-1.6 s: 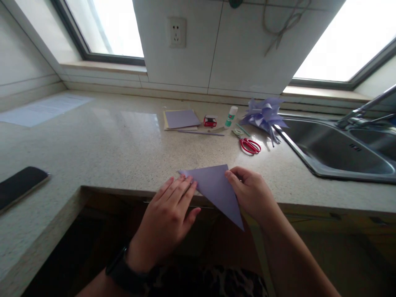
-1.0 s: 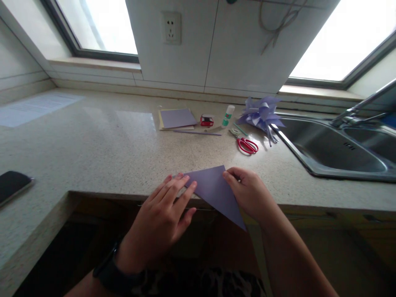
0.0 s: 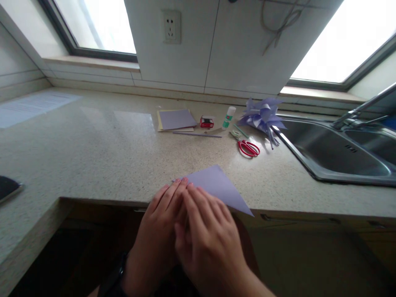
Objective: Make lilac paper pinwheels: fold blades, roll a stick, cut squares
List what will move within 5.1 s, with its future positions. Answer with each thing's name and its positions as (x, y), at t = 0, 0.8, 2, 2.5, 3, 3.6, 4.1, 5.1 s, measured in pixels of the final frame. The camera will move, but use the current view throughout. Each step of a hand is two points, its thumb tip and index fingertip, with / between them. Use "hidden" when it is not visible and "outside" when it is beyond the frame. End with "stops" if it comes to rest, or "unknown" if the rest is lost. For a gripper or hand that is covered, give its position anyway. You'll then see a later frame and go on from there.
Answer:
lilac paper folded into a triangle: (215, 184) (210, 179) (211, 179) (207, 179) (207, 177) (205, 204) (220, 238) (227, 246)
left hand: (188, 212)/(196, 189) (187, 210)/(193, 184) (186, 211)/(199, 186) (160, 209)/(157, 183) (177, 213)/(187, 196) (188, 212)/(200, 224) (208, 239)/(215, 236) (205, 238)/(208, 245)
right hand: (187, 217)/(187, 188) (201, 227)/(213, 190) (243, 220)/(236, 192) (245, 221)/(238, 194) (225, 214)/(221, 187) (222, 227)/(207, 220) (227, 238)/(215, 231) (228, 245)/(217, 238)

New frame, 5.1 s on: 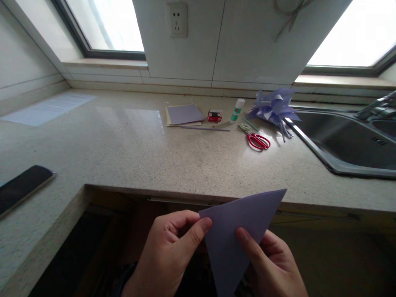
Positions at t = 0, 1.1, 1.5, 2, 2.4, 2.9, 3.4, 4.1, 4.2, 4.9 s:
lilac paper folded into a triangle: (235, 231) (230, 235) (228, 236) (226, 238) (222, 238) (220, 238) (228, 240) (227, 240) (226, 239) (220, 227)
left hand: (214, 221)/(216, 229) (205, 223)/(211, 226) (203, 223)/(207, 225) (199, 227)/(201, 226) (195, 224)/(196, 224) (192, 226)/(193, 229) (200, 227)/(202, 240) (201, 231)/(204, 235) (200, 231)/(204, 232) (198, 211)/(200, 210)
right hand: (236, 231)/(225, 225) (254, 217)/(244, 217) (257, 218)/(251, 224) (264, 206)/(258, 210) (262, 198)/(258, 201) (264, 196)/(257, 196) (250, 209)/(241, 204) (242, 214)/(235, 215) (241, 214)/(234, 216) (235, 218)/(223, 218)

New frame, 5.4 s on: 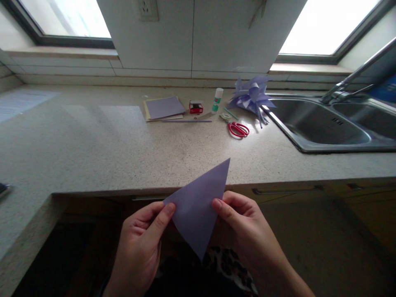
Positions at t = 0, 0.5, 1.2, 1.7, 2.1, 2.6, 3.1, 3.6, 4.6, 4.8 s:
lilac paper folded into a triangle: (198, 206) (198, 209) (200, 210) (201, 216) (202, 223) (204, 225) (203, 225) (204, 223) (200, 206) (200, 204)
left hand: (175, 206)/(176, 207) (174, 209)/(174, 210) (175, 214)/(175, 211) (175, 214)/(176, 213) (176, 216)/(176, 214) (177, 216)/(177, 215) (177, 219)/(176, 215) (180, 217)/(179, 212) (176, 198)/(176, 195) (176, 196)/(176, 194)
right hand: (213, 200)/(214, 211) (217, 198)/(222, 205) (228, 181)/(223, 185) (231, 182)/(235, 191) (237, 174)/(228, 173) (236, 175)/(238, 183) (238, 172)/(238, 178) (232, 167)/(233, 178) (236, 164)/(224, 171) (214, 188)/(212, 204)

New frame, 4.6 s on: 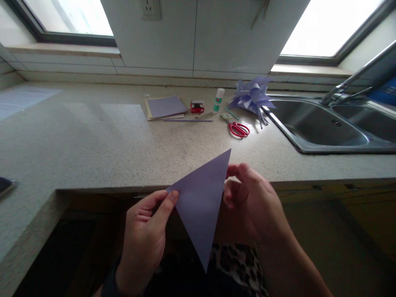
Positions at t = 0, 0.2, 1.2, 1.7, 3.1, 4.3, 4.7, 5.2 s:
lilac paper folded into a triangle: (201, 203) (201, 201) (196, 187) (188, 181) (192, 174) (214, 179) (217, 201) (209, 215)
left hand: (177, 195)/(177, 193) (177, 193)/(177, 191) (174, 186)/(171, 187) (166, 182)/(163, 185) (155, 183)/(152, 175) (213, 188)/(226, 186) (219, 177)/(217, 169) (212, 179)/(208, 185)
right hand: (236, 163)/(225, 170) (214, 186)/(212, 202) (206, 199)/(203, 209) (195, 213)/(197, 224) (214, 193)/(219, 209) (227, 193)/(229, 184) (222, 181)/(221, 186) (216, 188)/(215, 195)

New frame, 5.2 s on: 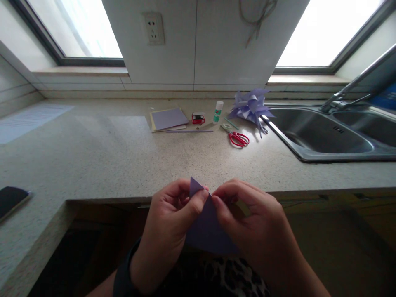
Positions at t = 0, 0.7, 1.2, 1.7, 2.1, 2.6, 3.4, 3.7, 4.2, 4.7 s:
lilac paper folded into a triangle: (209, 227) (201, 229) (194, 230) (194, 221) (200, 196) (205, 183) (202, 184) (204, 180) (202, 187) (203, 187)
left hand: (210, 191)/(208, 196) (195, 185)/(190, 194) (182, 178)/(184, 183) (175, 176)/(176, 178) (172, 172)/(172, 179) (190, 196)/(197, 174) (179, 198)/(189, 183) (193, 207)/(205, 187) (199, 206)/(206, 185) (189, 204)/(199, 185)
right hand: (215, 200)/(214, 207) (213, 207)/(213, 213) (215, 213)/(215, 221) (225, 214)/(225, 223) (226, 182)/(224, 184) (223, 171)/(220, 170) (212, 207)/(204, 198) (209, 208)/(200, 197) (193, 206)/(195, 178) (211, 189)/(203, 178)

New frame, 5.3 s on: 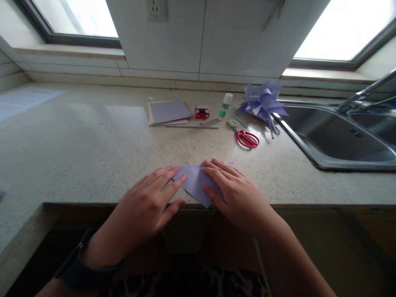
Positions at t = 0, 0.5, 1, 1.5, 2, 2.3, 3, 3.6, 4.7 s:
lilac paper folded into a triangle: (199, 181) (198, 180) (198, 180) (197, 180) (201, 179) (198, 180) (188, 180) (193, 192) (199, 133)
left hand: (180, 199)/(187, 178) (181, 199)/(184, 173) (179, 192)/(172, 163) (205, 207)/(201, 174) (190, 207)/(184, 176) (182, 202)/(177, 176) (174, 205)/(173, 175) (174, 194)/(181, 191) (197, 136)/(201, 142)
right hand: (207, 187)/(201, 172) (207, 188)/(202, 170) (207, 187)/(201, 170) (208, 188)/(197, 172) (218, 183)/(211, 165) (234, 182)/(230, 164) (198, 202)/(194, 172) (211, 192)/(207, 191) (216, 126)/(216, 129)

